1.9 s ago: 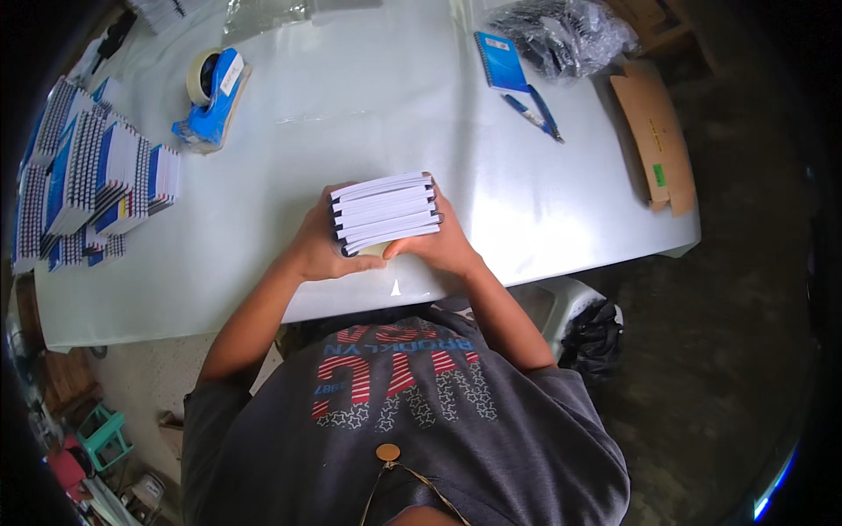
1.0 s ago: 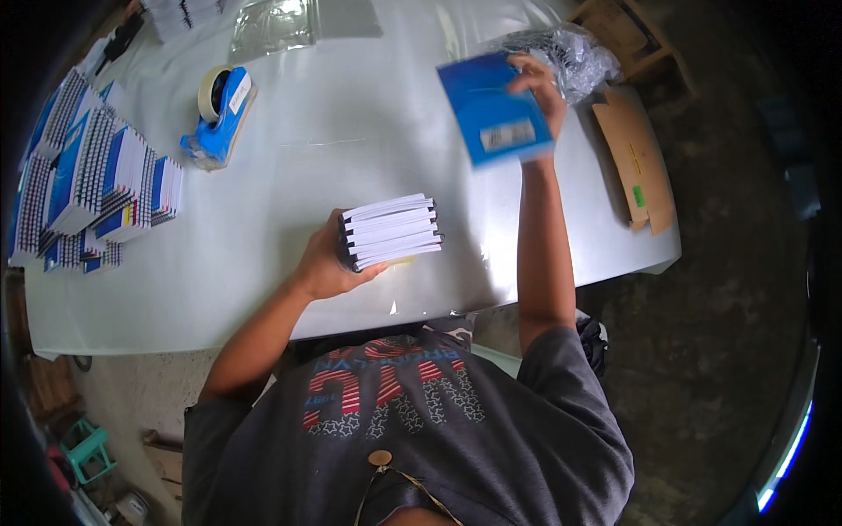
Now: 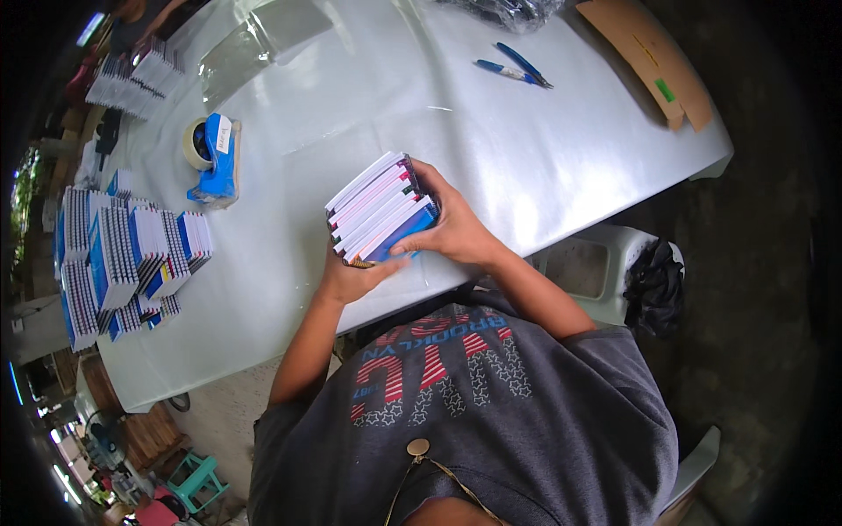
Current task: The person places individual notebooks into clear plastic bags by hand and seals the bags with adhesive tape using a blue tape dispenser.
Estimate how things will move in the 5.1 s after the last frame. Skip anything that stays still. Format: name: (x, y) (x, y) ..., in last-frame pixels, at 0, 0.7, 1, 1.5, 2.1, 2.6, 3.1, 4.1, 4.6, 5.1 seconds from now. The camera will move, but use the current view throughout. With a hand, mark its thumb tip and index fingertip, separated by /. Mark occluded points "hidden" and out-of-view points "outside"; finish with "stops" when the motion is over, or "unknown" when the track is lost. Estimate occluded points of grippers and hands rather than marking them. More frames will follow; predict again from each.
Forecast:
stack of spiral notebooks: (379, 208) (386, 222) (375, 212) (371, 191) (374, 195) (372, 198) (381, 194) (369, 197) (372, 211) (373, 209)
blue spiral notebook: (404, 233) (408, 225) (409, 223) (370, 187) (375, 194) (374, 197) (384, 193) (371, 196) (373, 211) (374, 210)
clear plastic wrapper: (388, 197) (388, 197) (388, 197) (388, 197) (388, 197) (388, 197) (379, 213) (364, 211) (370, 215) (376, 207)
left hand: (403, 276)/(382, 218) (401, 256)/(389, 225) (403, 241)/(386, 213) (381, 211)/(377, 207) (371, 230)/(332, 225) (342, 213)/(320, 178) (305, 236)/(274, 231) (365, 209)/(358, 212) (339, 193)/(321, 144) (331, 80)/(321, 103)
right hand: (392, 252)/(401, 162) (389, 261)/(406, 187) (394, 254)/(380, 184) (367, 186)/(388, 199) (380, 203)/(432, 203) (386, 193)/(400, 144) (469, 170)/(490, 142) (380, 193)/(391, 201) (373, 225)/(383, 213) (376, 225)/(386, 212)

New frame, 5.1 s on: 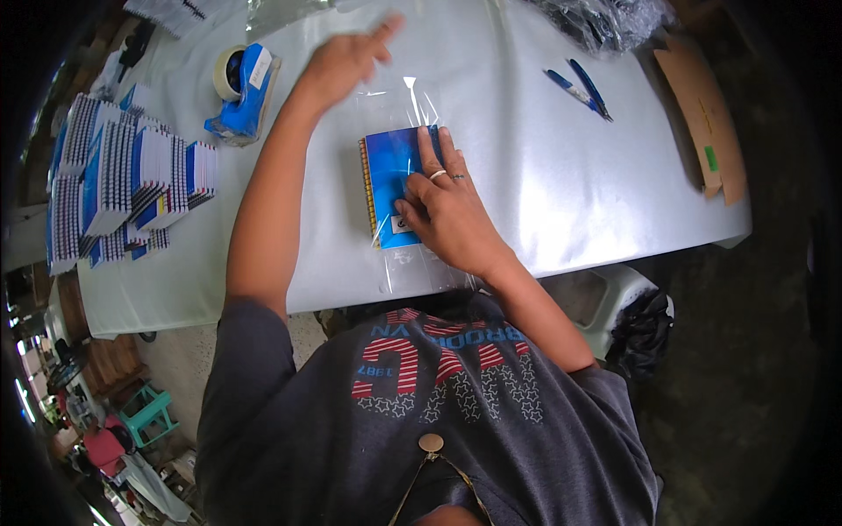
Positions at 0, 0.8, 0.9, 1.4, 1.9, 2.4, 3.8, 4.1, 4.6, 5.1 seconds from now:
stack of spiral notebooks: (401, 188) (403, 187) (406, 190) (403, 189) (412, 167) (421, 142) stops
blue spiral notebook: (401, 188) (404, 190) (407, 191) (406, 189) (413, 167) (423, 143) stops
clear plastic wrapper: (410, 188) (402, 194) (403, 194) (400, 199) (403, 180) (416, 158) (407, 157) (413, 156) stops
blue tape dispenser: (243, 95) (243, 95) (243, 95) (243, 95) (243, 95) (243, 95) (232, 96) (278, 110) (293, 132) (290, 139)
left hand: (396, 42)/(375, 62) (390, 192)/(389, 135) (392, 196)/(387, 135) (405, 270)/(399, 201) (390, 148)/(375, 110) (406, 128)/(388, 86) (238, 125)/(202, 138) (301, 139)/(258, 144) (268, 143)/(277, 160) (243, 209)/(261, 217)
right hand: (403, 206)/(416, 195) (395, 202)/(400, 189) (393, 198)/(395, 185) (402, 200)/(409, 202) (408, 178)/(409, 175) (414, 144)/(403, 142) (402, 165)/(383, 102) (411, 166)/(392, 99) stops

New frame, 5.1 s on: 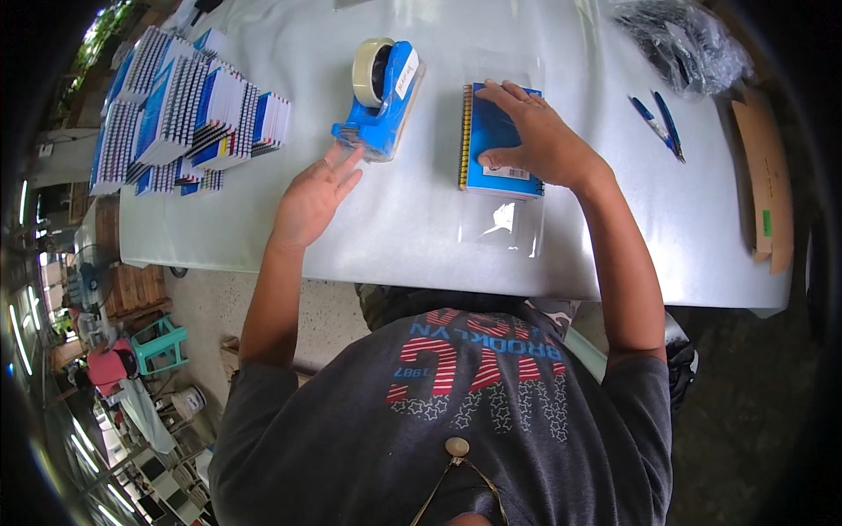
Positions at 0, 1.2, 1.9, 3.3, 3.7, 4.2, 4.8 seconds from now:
stack of spiral notebooks: (501, 141) (495, 146) (498, 143) (512, 142) (521, 137) (519, 114) (509, 114)
blue spiral notebook: (504, 141) (499, 146) (501, 143) (517, 141) (523, 137) (515, 150) (504, 149)
clear plastic wrapper: (503, 153) (499, 162) (500, 156) (513, 154) (522, 148) (519, 120) (508, 117)
left hand: (313, 166)/(331, 177) (307, 122)/(309, 122) (323, 176)/(329, 184) (491, 80)/(467, 69) (490, 109)/(472, 99) (522, 147)/(464, 72) (468, 121)/(454, 85)
right hand: (487, 161)/(483, 91) (495, 169)/(488, 97) (491, 167)/(484, 96) (535, 118)/(574, 85) (544, 114)/(555, 108) (536, 132)/(567, 69) (522, 104)/(539, 76)

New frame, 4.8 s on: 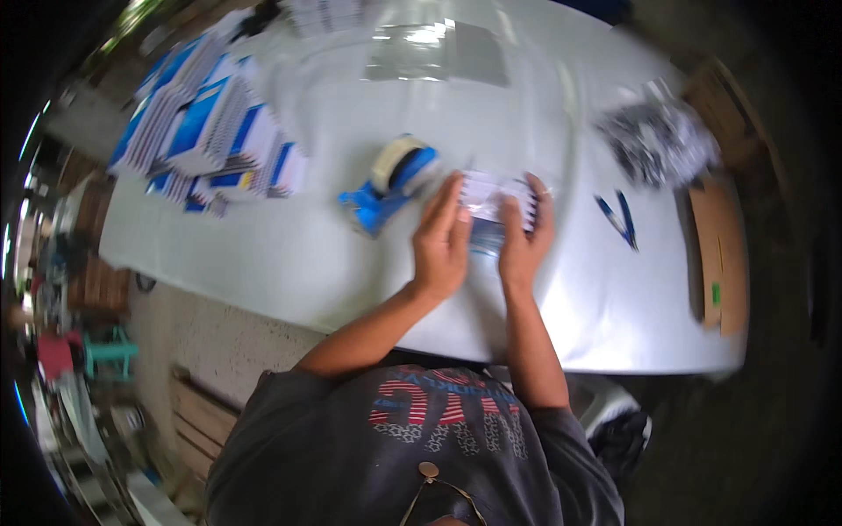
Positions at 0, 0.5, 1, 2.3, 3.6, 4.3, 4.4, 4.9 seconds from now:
stack of spiral notebooks: (496, 208) (484, 204) (483, 202) (490, 204) (487, 205) (486, 205) (487, 206) (474, 202)
blue spiral notebook: (487, 237) (472, 235) (471, 235) hidden (477, 230) (476, 230) (476, 231) (464, 227)
clear plastic wrapper: (495, 210) (486, 204) (482, 201) (496, 199) (487, 205) (486, 205) (487, 206) (474, 202)
blue tape dispenser: (389, 185) (389, 185) (389, 185) (389, 185) (393, 153) stops
left hand: (464, 210)/(458, 178) (447, 176)/(438, 141) (457, 210)/(450, 179) (497, 148)/(500, 137) (387, 186)/(355, 162) (349, 190)/(354, 192) (339, 179)/(338, 183) (305, 173)/(301, 171)
right hand: (507, 201)/(525, 178) (500, 198)/(516, 180) (490, 197)/(514, 182) (479, 242)/(483, 206) (488, 222)/(510, 196) (486, 222)/(502, 200) (487, 222)/(502, 200) (480, 218)/(493, 199)

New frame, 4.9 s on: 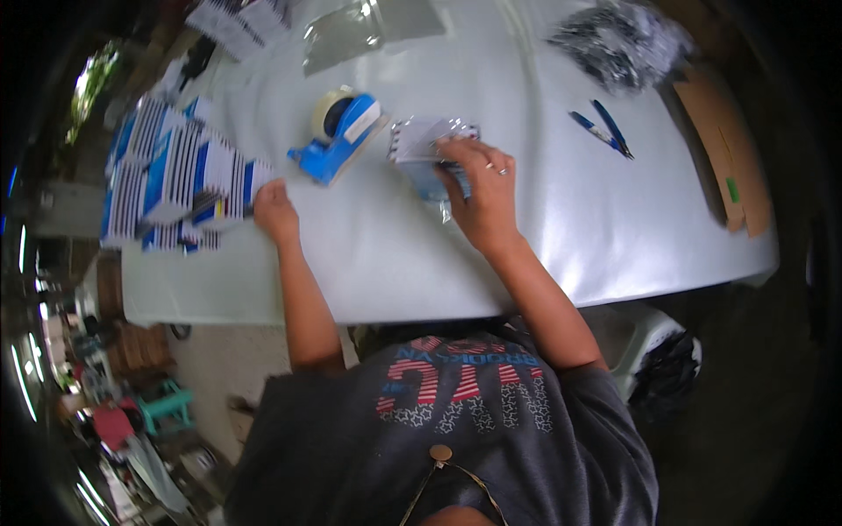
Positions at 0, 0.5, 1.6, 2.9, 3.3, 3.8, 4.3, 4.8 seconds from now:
stack of spiral notebooks: (433, 154) (441, 151) (452, 154) (444, 153) (453, 155) (441, 155) (418, 154) (420, 191)
blue spiral notebook: (432, 181) (455, 186) (449, 182) (443, 181) (453, 183) (448, 187) (427, 185) hidden
clear plastic wrapper: (433, 154) (444, 151) (451, 155) (443, 153) (453, 155) (442, 158) (417, 154) (418, 189)
blue tape dispenser: (337, 137) (337, 137) (362, 134) (355, 139) stops
left hand: (290, 178)/(287, 179) (441, 151)/(445, 177) (348, 164)/(319, 154) (305, 183)/(307, 184) (402, 129)/(420, 156) (432, 170)/(433, 200) (467, 238)/(469, 239) (404, 171)/(407, 152)
right hand: (448, 168)/(448, 145) (451, 173)/(449, 144) (472, 169)/(448, 143) (466, 172)/(444, 146) (470, 176)/(450, 132) (472, 183)/(440, 147) (431, 169)/(423, 111) (434, 189)/(423, 144)

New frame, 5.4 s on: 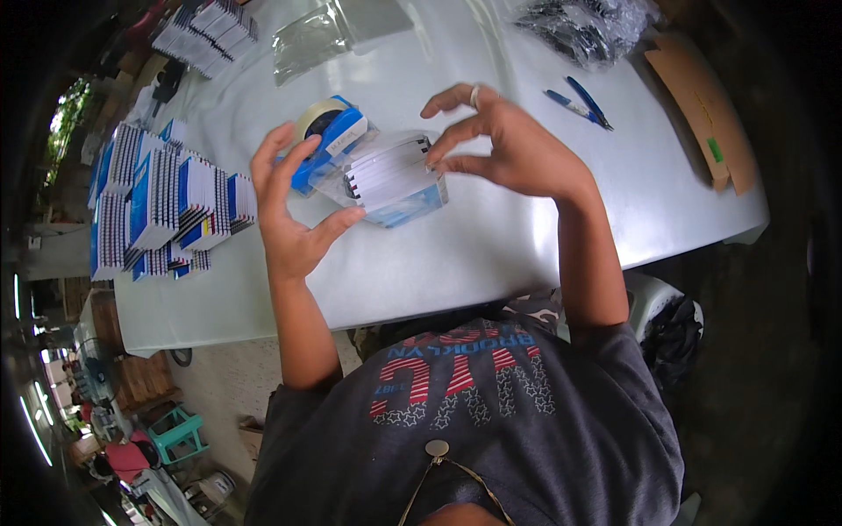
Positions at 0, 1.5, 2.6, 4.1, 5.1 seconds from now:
left hand: (360, 218)/(301, 140) (445, 229)/(373, 158) (392, 166)/(394, 153) (311, 173)/(300, 171) (277, 199)/(282, 202)
right hand: (439, 170)/(421, 150) (403, 165)/(418, 122) (408, 213)/(390, 183) (396, 203)/(391, 187) (392, 200)/(389, 187)

